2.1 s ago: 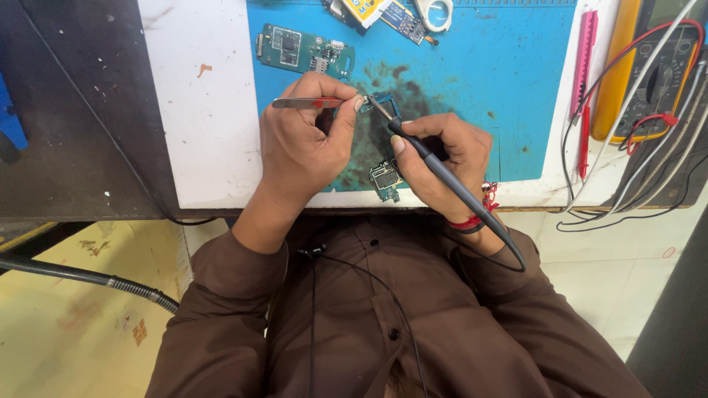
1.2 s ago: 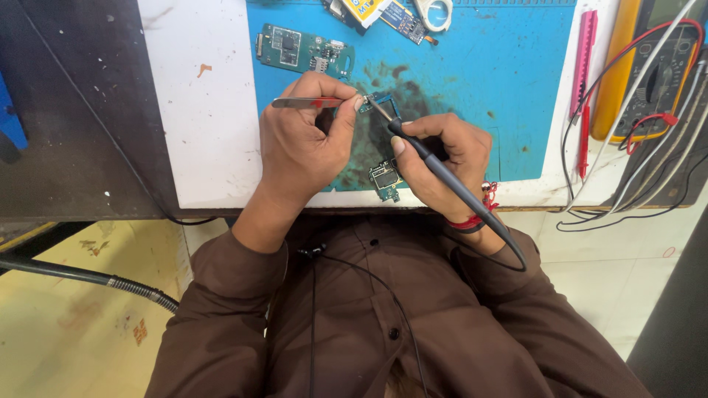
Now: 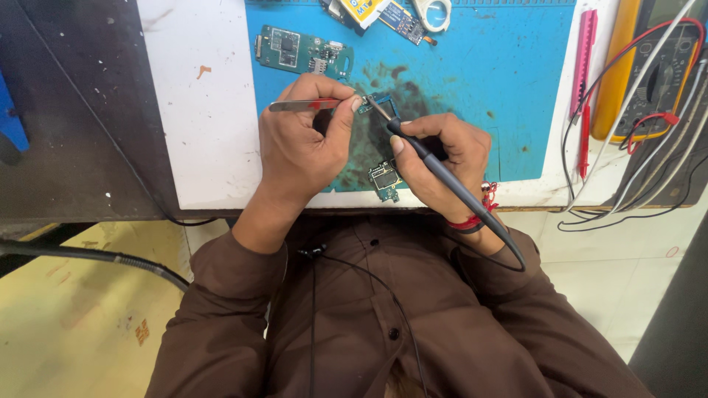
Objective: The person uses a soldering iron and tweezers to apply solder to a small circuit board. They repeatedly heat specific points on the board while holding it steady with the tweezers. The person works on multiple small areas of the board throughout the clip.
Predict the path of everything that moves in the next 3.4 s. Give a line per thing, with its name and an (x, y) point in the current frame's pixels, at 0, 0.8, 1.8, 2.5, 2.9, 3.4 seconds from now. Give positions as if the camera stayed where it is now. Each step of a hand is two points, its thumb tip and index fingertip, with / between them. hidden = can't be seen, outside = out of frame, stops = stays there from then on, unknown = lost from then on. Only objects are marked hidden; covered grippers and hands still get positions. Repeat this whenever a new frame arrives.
black-handled soldering iron: (427, 157) (426, 158) (453, 148) (457, 147) (420, 181) (442, 160)
red and silver tweezers: (313, 105) (313, 104) (315, 103) (315, 104) (291, 101) (291, 111)
C-shaped phone circuit board: (385, 177) (385, 177) (385, 177) (385, 177) (398, 172) (421, 140)
left hand: (355, 97)/(345, 98) (355, 98)/(345, 100) (355, 97)/(346, 96) (355, 98)/(343, 98) (341, 91)/(329, 87) (337, 101)/(324, 98)
right hand: (398, 138)/(409, 128) (397, 139)/(406, 130) (433, 126)/(445, 115) (428, 129)/(440, 103) (374, 176)/(414, 128) (425, 154)/(430, 111)

